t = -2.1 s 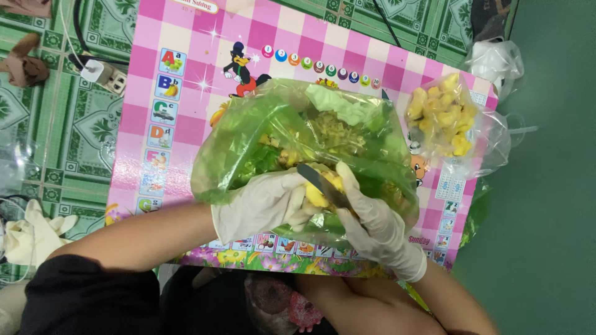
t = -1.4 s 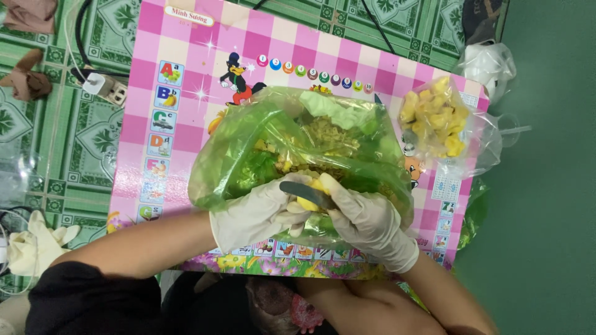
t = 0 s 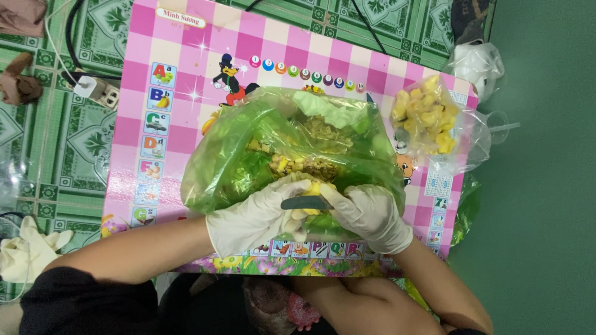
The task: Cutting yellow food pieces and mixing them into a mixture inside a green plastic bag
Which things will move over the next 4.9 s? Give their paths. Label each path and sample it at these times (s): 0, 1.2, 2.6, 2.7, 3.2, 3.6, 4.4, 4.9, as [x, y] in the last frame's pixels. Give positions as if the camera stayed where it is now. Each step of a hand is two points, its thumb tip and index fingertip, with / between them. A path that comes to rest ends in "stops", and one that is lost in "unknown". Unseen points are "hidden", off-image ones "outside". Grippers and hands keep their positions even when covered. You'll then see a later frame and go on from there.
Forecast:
small knife with orange handle: [321, 203] [324, 199] [353, 221] [339, 233] [333, 235] [326, 239] [325, 237] [323, 217]
partly peeled yellow ginger piece: [311, 197] [311, 194] [314, 202] [312, 197] [308, 203] [308, 211] [313, 209] [313, 192]
left hand: [296, 182]/[310, 199] [307, 175]/[301, 209] [315, 238]/[327, 185] [304, 236]/[323, 184] [309, 220]/[322, 200] [299, 244]/[325, 200] [300, 248]/[328, 202] [318, 222]/[332, 165]
right hand: [335, 202]/[322, 184] [335, 210]/[324, 179] [351, 222]/[353, 177] [338, 243]/[334, 194] [337, 248]/[329, 215] [334, 250]/[323, 223] [332, 246]/[317, 219] [335, 230]/[322, 194]

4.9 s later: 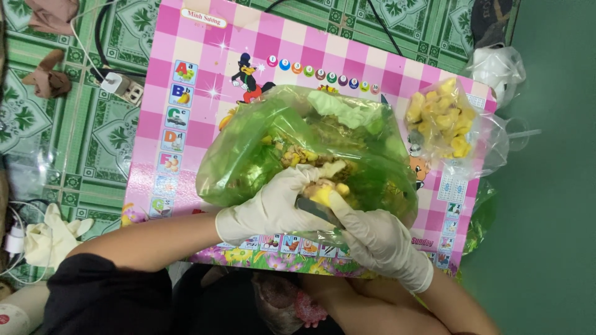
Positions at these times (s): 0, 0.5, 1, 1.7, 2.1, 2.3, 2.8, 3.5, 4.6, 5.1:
small knife with orange handle: [333, 219] [342, 229] [334, 243] [355, 209] [346, 234] [340, 235] [355, 212] [380, 157] [380, 172] [359, 175]
partly peeled yellow ginger piece: [324, 194] [320, 196] [322, 220] [323, 197] [320, 204] [319, 207] [318, 180] [311, 174] [311, 150] [304, 142]
left hand: [328, 224]/[344, 167] [320, 234]/[342, 186] [313, 258]/[346, 217] [329, 228]/[334, 174] [324, 247]/[335, 187] [320, 241]/[336, 197] [320, 192]/[339, 163] [306, 154]/[328, 156] [300, 152]/[311, 154] [305, 143]/[308, 136]
right hand: [345, 232]/[333, 196] [349, 243]/[344, 215] [347, 251]/[327, 234] [362, 224]/[340, 199] [345, 246]/[344, 208] [346, 245]/[344, 208] [361, 226]/[359, 179] [374, 165]/[376, 142] [381, 153]/[377, 139] [358, 174]/[354, 166]

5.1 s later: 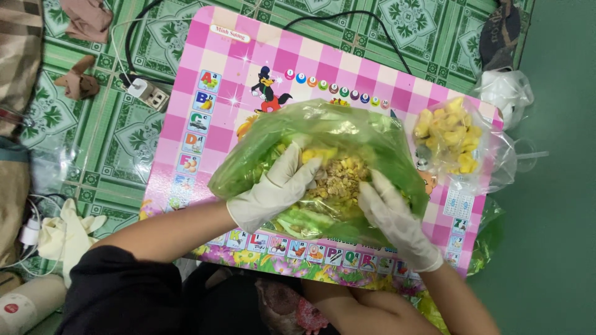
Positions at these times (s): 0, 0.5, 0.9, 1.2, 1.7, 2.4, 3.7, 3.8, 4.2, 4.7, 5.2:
small knife with orange handle: [371, 191] [365, 190] [369, 185] [376, 188] [374, 180] [377, 201] [369, 210] [372, 208] [363, 212] [365, 208] [352, 201]
partly peeled yellow ginger piece: [319, 156] [321, 161] [323, 162] [325, 165] [319, 152] [321, 157] [258, 187] [218, 131] [215, 57] [227, 61] [220, 60]
green plastic bag of peelings: [321, 171] [330, 174] [330, 174] [331, 174] [328, 172] [330, 178] [335, 172] stops
left hand: [320, 157]/[323, 152] [331, 173]/[331, 156] [332, 172]/[333, 158] [333, 177]/[330, 152] [328, 158]/[326, 146] [329, 168]/[330, 152] [279, 207]/[276, 182] [245, 148]/[239, 119] [235, 56]/[178, 14] [246, 59]/[194, 21] [236, 64]/[184, 18]
right hand: [370, 190]/[366, 183] [364, 198]/[353, 166] [372, 191]/[366, 156] [376, 181]/[378, 147] [376, 175]/[377, 140] [373, 194]/[369, 158] [366, 205]/[364, 170] [366, 206]/[366, 169] [360, 206]/[359, 168] [357, 211]/[362, 216] [350, 201]/[348, 168]

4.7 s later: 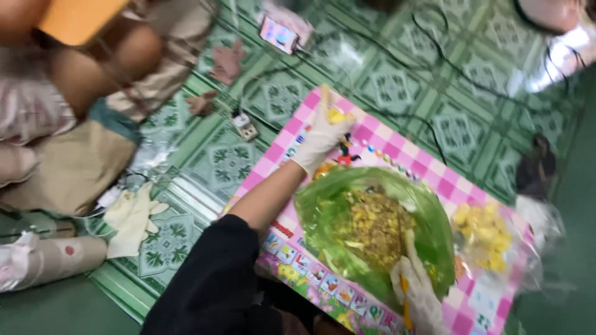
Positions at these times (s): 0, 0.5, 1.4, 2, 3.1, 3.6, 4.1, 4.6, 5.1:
small knife with orange handle: [403, 270] [396, 257] [420, 271] [419, 264] [401, 249] [398, 247] stops
partly peeled yellow ginger piece: [337, 116] [333, 114] [407, 271] [394, 217] [394, 231] [388, 231] stops
left hand: [354, 119]/[324, 85] [345, 120]/[320, 81] [413, 280]/[430, 258] [399, 234]/[406, 215] [387, 254]/[399, 236] [390, 252]/[393, 238] [389, 256]/[389, 247] stops
right hand: [395, 269]/[398, 276] [396, 254]/[399, 228] [420, 262]/[411, 250] [419, 262]/[417, 236] [403, 270]/[414, 230] [400, 265]/[408, 227] [396, 267]/[402, 234] stops

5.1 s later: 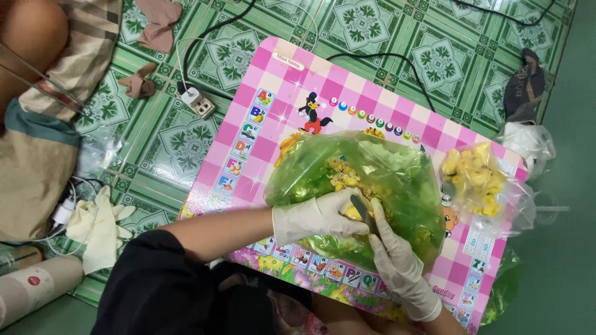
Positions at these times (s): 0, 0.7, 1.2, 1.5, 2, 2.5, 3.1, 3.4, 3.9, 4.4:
left hand: [362, 232]/[363, 221] [361, 232]/[360, 220] [360, 239]/[363, 217] [363, 234]/[364, 220] [360, 241]/[365, 213] [359, 234]/[362, 212] [358, 237]/[362, 212] [363, 232]/[366, 207] [362, 236]/[362, 212] [362, 243]/[369, 218]
right hand: [371, 243]/[375, 205] [372, 240]/[373, 208] [367, 242]/[378, 201] [370, 237]/[374, 203] [374, 246]/[379, 200] [373, 231]/[374, 199] [375, 241]/[372, 207] [377, 234]/[374, 202] [375, 229]/[374, 203] [381, 233]/[383, 197]

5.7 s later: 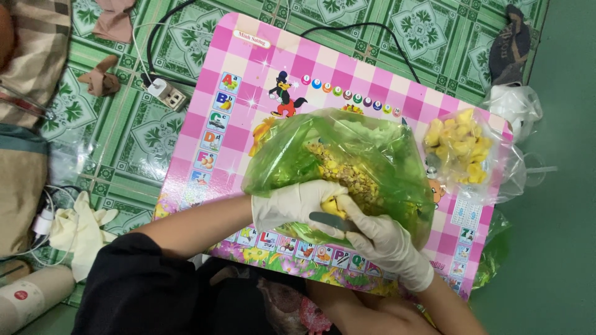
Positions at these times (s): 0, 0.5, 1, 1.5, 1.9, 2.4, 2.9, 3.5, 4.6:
small knife with orange handle: [345, 225] [342, 225] [346, 218] [344, 222] [341, 226] [339, 243] [342, 235] [344, 238] [348, 212]
partly peeled yellow ginger piece: [333, 207] [336, 207] [337, 203] [332, 207] [331, 210] [330, 225] [330, 221] [336, 222] [335, 206]
left hand: [340, 214]/[347, 218] [339, 233]/[341, 212] [335, 218]/[345, 212] [334, 238]/[353, 206] [333, 231]/[340, 209] [334, 241]/[333, 230] [338, 253]/[343, 222] [336, 254]/[347, 236] [346, 230]/[354, 218]
right hand: [349, 235]/[344, 204] [348, 232]/[338, 203] [352, 229]/[345, 199] [349, 227]/[341, 198] [342, 231]/[332, 204] [338, 248]/[329, 215] [341, 237]/[335, 213] [339, 247]/[338, 209] [349, 226]/[342, 192]

